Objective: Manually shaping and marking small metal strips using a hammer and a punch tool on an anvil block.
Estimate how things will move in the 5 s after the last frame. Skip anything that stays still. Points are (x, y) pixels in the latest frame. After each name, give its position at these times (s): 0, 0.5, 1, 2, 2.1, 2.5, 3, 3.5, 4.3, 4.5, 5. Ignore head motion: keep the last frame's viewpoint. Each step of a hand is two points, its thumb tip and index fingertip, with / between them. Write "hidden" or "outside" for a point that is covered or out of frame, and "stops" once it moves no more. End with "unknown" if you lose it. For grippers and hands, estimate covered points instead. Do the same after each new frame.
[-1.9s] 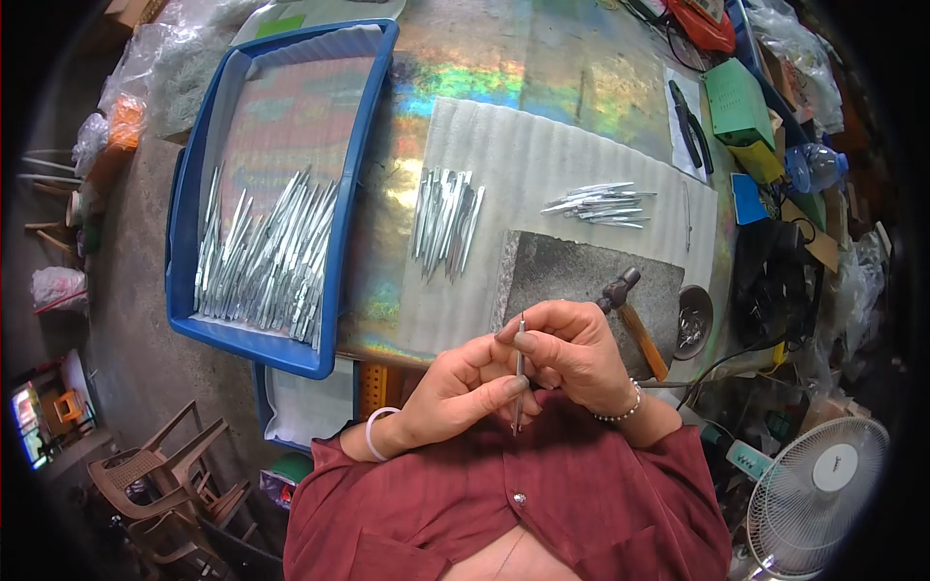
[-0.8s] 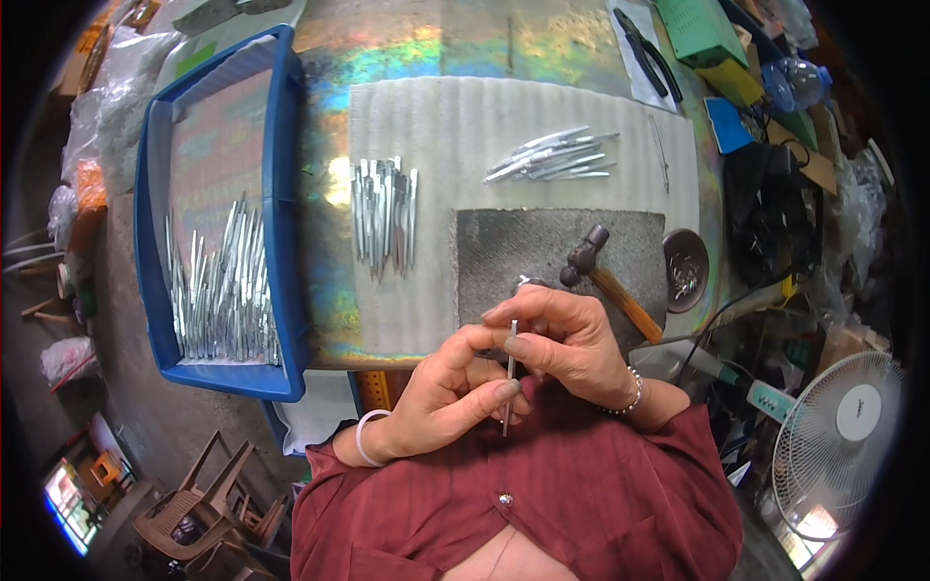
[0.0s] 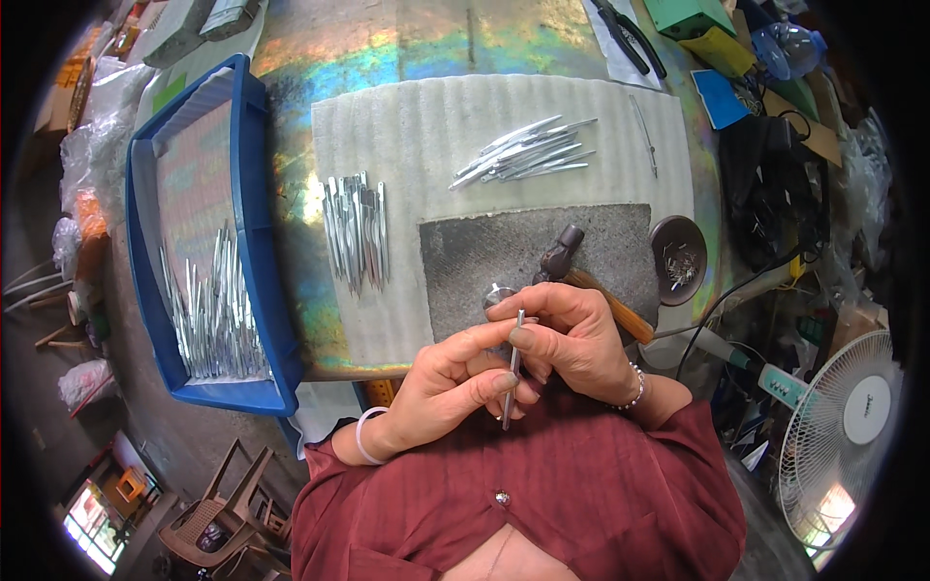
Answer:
slim silver metal strip: (513, 369) (506, 363) (480, 373) (476, 378) (477, 354) (350, 328) hidden hidden hidden hidden hidden
slim silver metal strip: hidden hidden hidden hidden hidden hidden hidden hidden (489, 116) (443, 161) (449, 318)
ball-peen hammer with wooden handle: (593, 288) (593, 288) (593, 288) (593, 288) (593, 288) (593, 288) (593, 288) (576, 277) (710, 251) (692, 245) (679, 228)
left hand: (503, 376)/(520, 317) (497, 371)/(518, 317) (477, 385)/(489, 333) (478, 387)/(482, 344) (457, 373)/(465, 329) (326, 319)/(338, 304) (388, 207)/(369, 185) (496, 139)/(478, 123) (457, 112)/(463, 102) (394, 163)/(394, 147) (433, 326)/(447, 319)
right hand: (516, 330)/(495, 312) (506, 326)/(488, 313) (477, 337)/(458, 330) (476, 337)/(458, 334) (494, 332)/(473, 322) (502, 368)/(479, 307) (586, 320)/(584, 290) (588, 307)/(592, 261) (703, 255)/(704, 248) (682, 252)/(688, 255) (679, 243)/(686, 240)

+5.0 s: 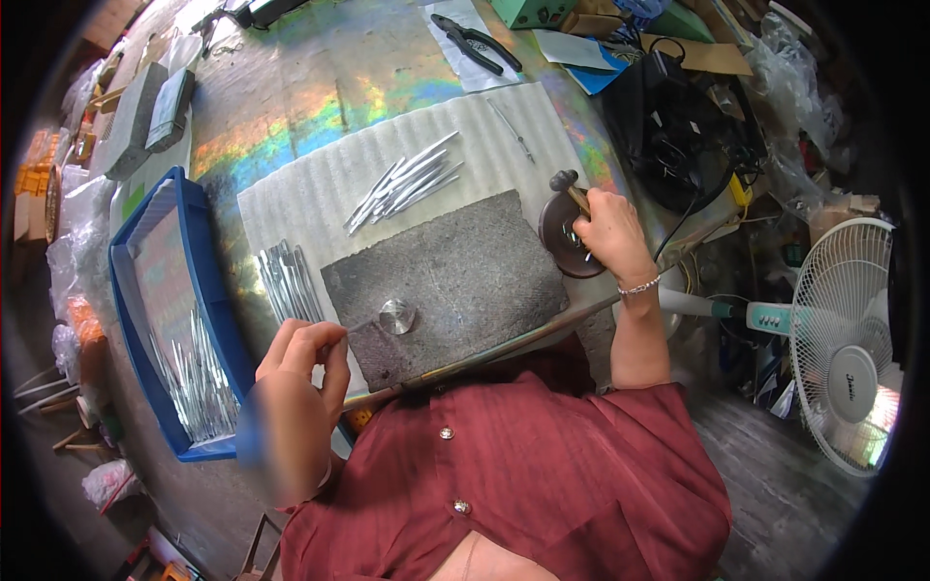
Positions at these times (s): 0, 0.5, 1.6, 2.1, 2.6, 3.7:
slim silver metal strip: (343, 334) (351, 322) (356, 326) (358, 329) (346, 341) (324, 333)
ball-peen hammer with wooden handle: (581, 202) (614, 215) (442, 309) (441, 310) (424, 331) (405, 294)
left hand: (336, 344)/(337, 334) (368, 325)/(371, 314) (364, 327)/(380, 322) (363, 330)/(381, 327) (372, 342)/(380, 334) (366, 333)/(366, 326)
right hand: (586, 216)/(594, 211) (592, 221)/(593, 219) (408, 340)/(413, 323) (413, 337)/(420, 327) (410, 346)/(411, 328) (419, 326)/(394, 283)

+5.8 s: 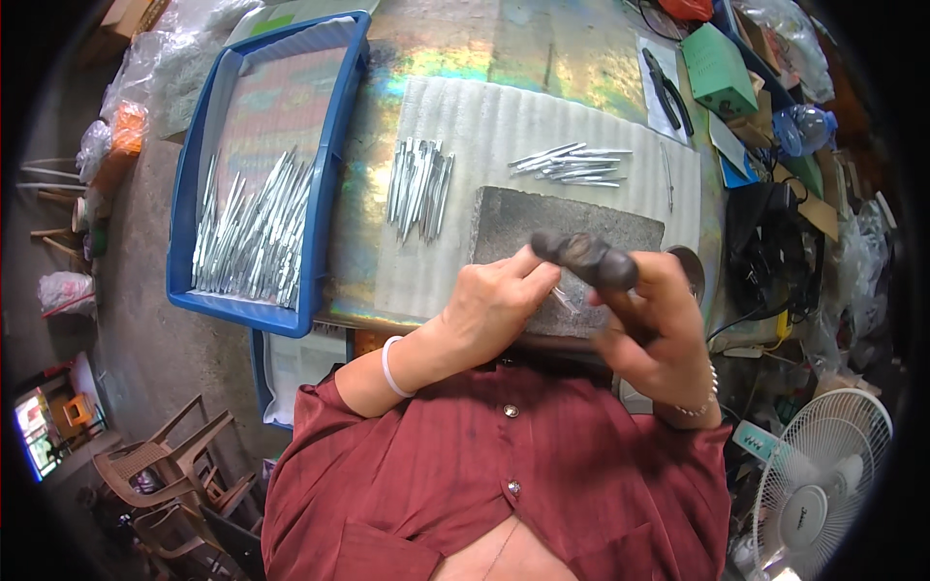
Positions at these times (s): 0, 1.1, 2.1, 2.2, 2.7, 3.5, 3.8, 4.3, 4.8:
slim silver metal strip: (558, 295) (556, 289) (473, 236) (480, 260) (530, 260) (556, 274) (554, 279) (551, 297) (559, 304)
ball-peen hammer with wooden handle: (613, 295) (776, 472) (606, 272) stops
thin pointed metal tool: (668, 177) (668, 177) (668, 177) (668, 188) (659, 260) (581, 266) (578, 266) (560, 297) (569, 299)
left hand: (536, 289)/(547, 280) (534, 285)/(545, 280) (512, 264)/(509, 220) (497, 266)/(505, 248) (529, 271)/(546, 254) (550, 295)/(547, 284) (553, 296)/(544, 295) (566, 273)/(553, 278) (579, 279)/(563, 285)
right hand: (600, 327)/(610, 294) (704, 456)/(745, 404) (662, 216)/(672, 188) (668, 174)/(676, 158) (659, 240)/(654, 233) (565, 281)/(569, 271) (563, 277)/(569, 281) (572, 231)/(581, 253) (585, 240)/(589, 262)

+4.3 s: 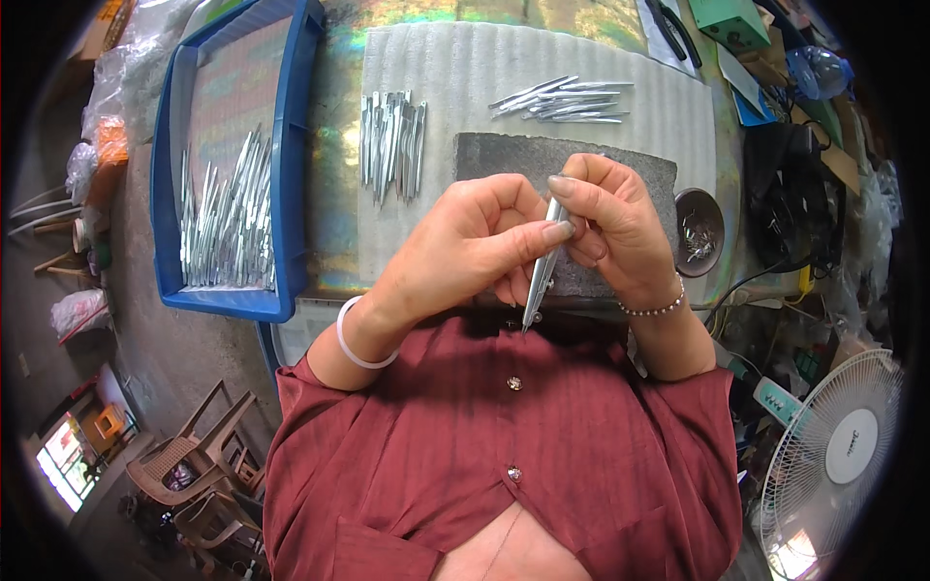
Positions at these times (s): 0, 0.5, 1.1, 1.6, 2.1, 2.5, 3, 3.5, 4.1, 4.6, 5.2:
slim silver metal strip: (543, 259) (553, 267) (569, 275) (470, 242) (454, 248) (461, 204) (486, 207) (487, 212) (477, 208) stops
thin pointed metal tool: (549, 261) (560, 262) (573, 275) (686, 170) (684, 131) stops
left hand: (558, 230)/(545, 236) (574, 236)/(556, 243) (596, 242)/(578, 251) (492, 254)/(472, 226) (481, 256)/(472, 243) (501, 229)/(506, 218) (512, 223)/(518, 219) stops
right hand: (563, 179)/(577, 205) (579, 188)/(587, 214) (603, 203)/(605, 228) (710, 109)/(706, 127) (669, 121)/(674, 110) (616, 256)/(619, 210) stops

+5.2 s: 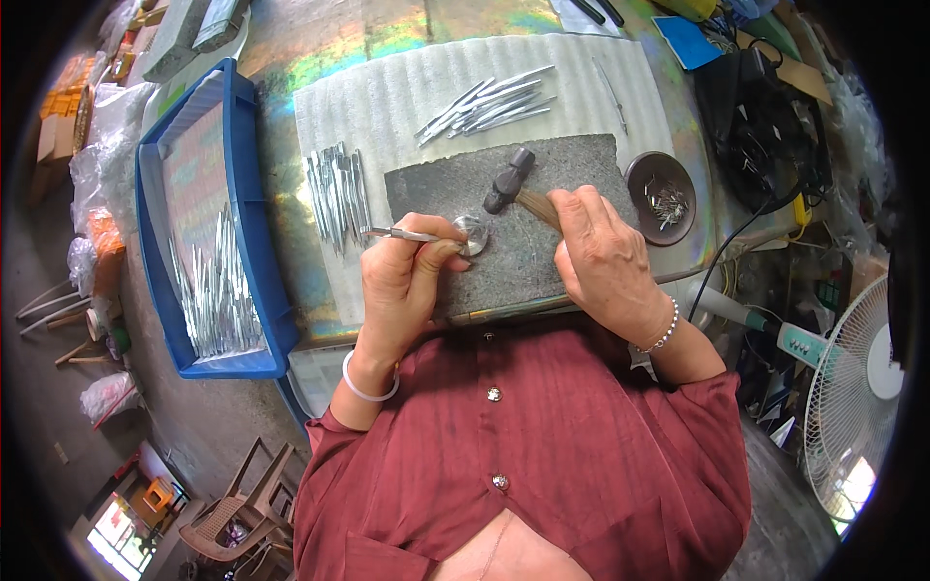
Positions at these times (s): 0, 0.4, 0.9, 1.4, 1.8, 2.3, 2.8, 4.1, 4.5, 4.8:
slim silver metal strip: (413, 235) (438, 261) (464, 260) (491, 258) (494, 258) (357, 237) (379, 217) (481, 267) (482, 269) (485, 303)
ball-peen hammer with wooden handle: (543, 209) (547, 208) (476, 309) (592, 358) (651, 441) (564, 215) (538, 197) stops
thin pointed metal tool: (612, 96) (612, 96) (612, 96) (612, 96) (612, 96) (612, 96) (612, 96) (501, 254) (500, 258) (496, 296)
left hand: (450, 238)/(454, 238) (454, 250)/(465, 241) (482, 269)/(486, 245) (469, 258)/(475, 248) (471, 256)/(478, 246) (398, 244)/(418, 238) (407, 229)/(404, 197) (480, 287)/(480, 266) (486, 293)/(484, 279) (488, 259)/(482, 273)
right hand: (573, 242)/(558, 197) (569, 241)/(556, 195) (473, 326)/(473, 303) (603, 351)/(575, 299) (629, 430)/(646, 405) (599, 248)/(583, 189) (603, 161)/(601, 126) (479, 278)/(490, 252) (485, 276)/(492, 258) (489, 226)/(505, 238)

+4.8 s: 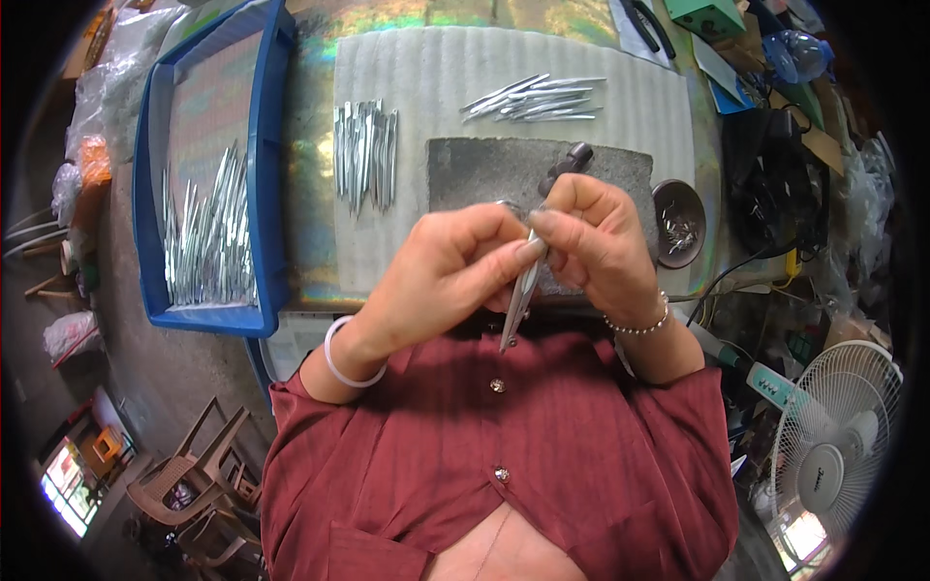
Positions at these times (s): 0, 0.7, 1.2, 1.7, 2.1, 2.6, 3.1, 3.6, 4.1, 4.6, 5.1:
slim silver metal strip: (519, 290) (539, 274) (429, 219) (531, 250) (519, 276) (509, 305) (513, 313) (512, 303) (503, 305) (411, 255) hidden
thin pointed metal tool: (527, 286) (545, 276) (671, 123) (661, 110) stops
left hand: (531, 248)/(518, 260) (566, 229)/(547, 245) (414, 203)/(417, 194) (478, 233)/(476, 222) (509, 320)/(498, 299) (513, 322)/(503, 314) (522, 329)/(520, 311) (518, 321)/(510, 314) (505, 314)/(514, 313) (371, 242)/(391, 226) (366, 131)/(352, 123)
right hand: (540, 216)/(550, 231) (567, 193)/(573, 212) (667, 79)/(671, 87) (558, 271)/(540, 231) (523, 269)/(513, 265) (511, 267)/(505, 268) (524, 271)/(500, 270) (517, 265)/(506, 269) (502, 264)/(502, 269) (485, 296)/(472, 270) (601, 228)/(604, 208)

